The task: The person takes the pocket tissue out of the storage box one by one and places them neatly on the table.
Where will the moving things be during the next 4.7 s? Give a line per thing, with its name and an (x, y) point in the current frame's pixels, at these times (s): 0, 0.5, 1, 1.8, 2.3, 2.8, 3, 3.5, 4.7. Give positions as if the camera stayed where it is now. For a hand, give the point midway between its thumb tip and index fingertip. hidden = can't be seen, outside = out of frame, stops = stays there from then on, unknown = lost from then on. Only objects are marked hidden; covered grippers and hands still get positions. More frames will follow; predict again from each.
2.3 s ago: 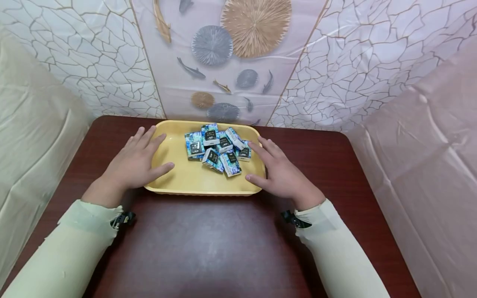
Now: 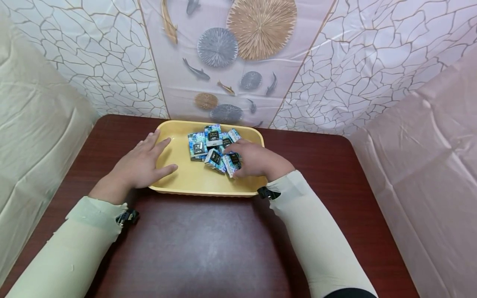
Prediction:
blue floral pocket tissue pack: (233, 163) (232, 164) (232, 164) (232, 162) (237, 158) (250, 154) (253, 154) (265, 152) (274, 156)
right hand: (233, 164) (233, 165) (233, 165) (234, 163) (238, 158) (251, 154) (254, 153) (266, 151) (276, 154)

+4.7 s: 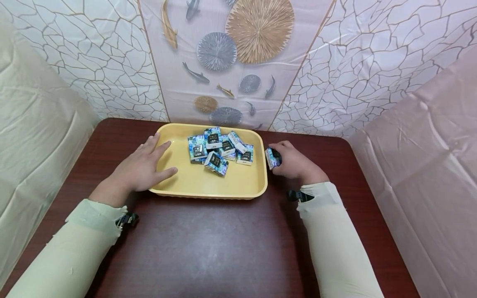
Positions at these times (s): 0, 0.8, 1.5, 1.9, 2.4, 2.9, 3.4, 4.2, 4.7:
right hand: (276, 156) (273, 160) (274, 157) (269, 149) (258, 145) (243, 142) (237, 140) (236, 142) (241, 143)

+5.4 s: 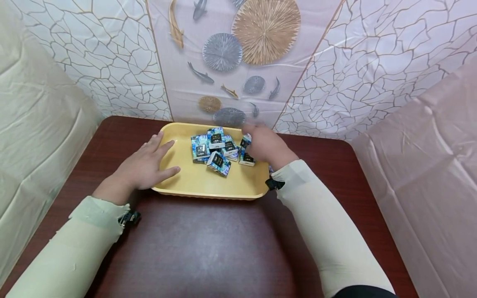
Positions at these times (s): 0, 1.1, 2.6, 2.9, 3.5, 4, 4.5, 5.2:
blue floral pocket tissue pack: (245, 143) (274, 146) (290, 163) stops
right hand: (251, 140) (281, 138) (297, 155) (298, 157) (298, 156) (284, 147) (262, 143) (234, 131)

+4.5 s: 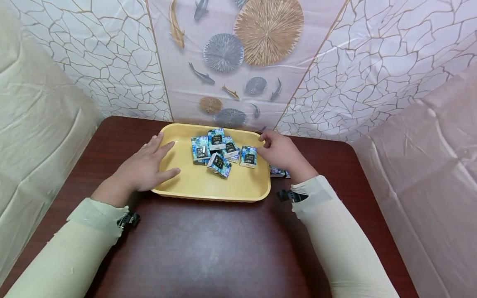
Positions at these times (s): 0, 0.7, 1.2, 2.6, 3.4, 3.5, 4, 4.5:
blue floral pocket tissue pack: (217, 139) (217, 139) (216, 139) (216, 142) (227, 144) (231, 146) (246, 148) (258, 152)
right hand: (264, 144) (234, 132) (227, 129) (223, 135) (235, 137) (237, 138) (253, 142) (265, 143)

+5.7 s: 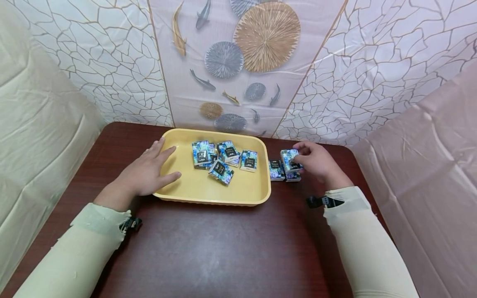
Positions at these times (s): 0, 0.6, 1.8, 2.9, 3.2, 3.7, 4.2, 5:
blue floral pocket tissue pack: (291, 161) (304, 163) (300, 170) stops
right hand: (298, 153) (311, 156) (310, 165) (309, 156) (297, 150) (268, 147) (249, 144) (235, 144)

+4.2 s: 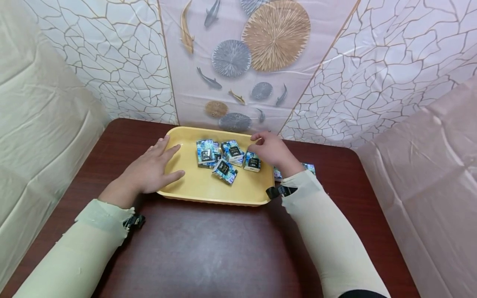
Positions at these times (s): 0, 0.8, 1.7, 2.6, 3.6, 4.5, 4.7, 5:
blue floral pocket tissue pack: (234, 151) (232, 151) (231, 153) (245, 156) (268, 158) (297, 163) (306, 163) (314, 164)
right hand: (254, 144) (240, 144) (238, 147) (251, 149) (276, 151) (306, 154) (314, 155) (322, 156)

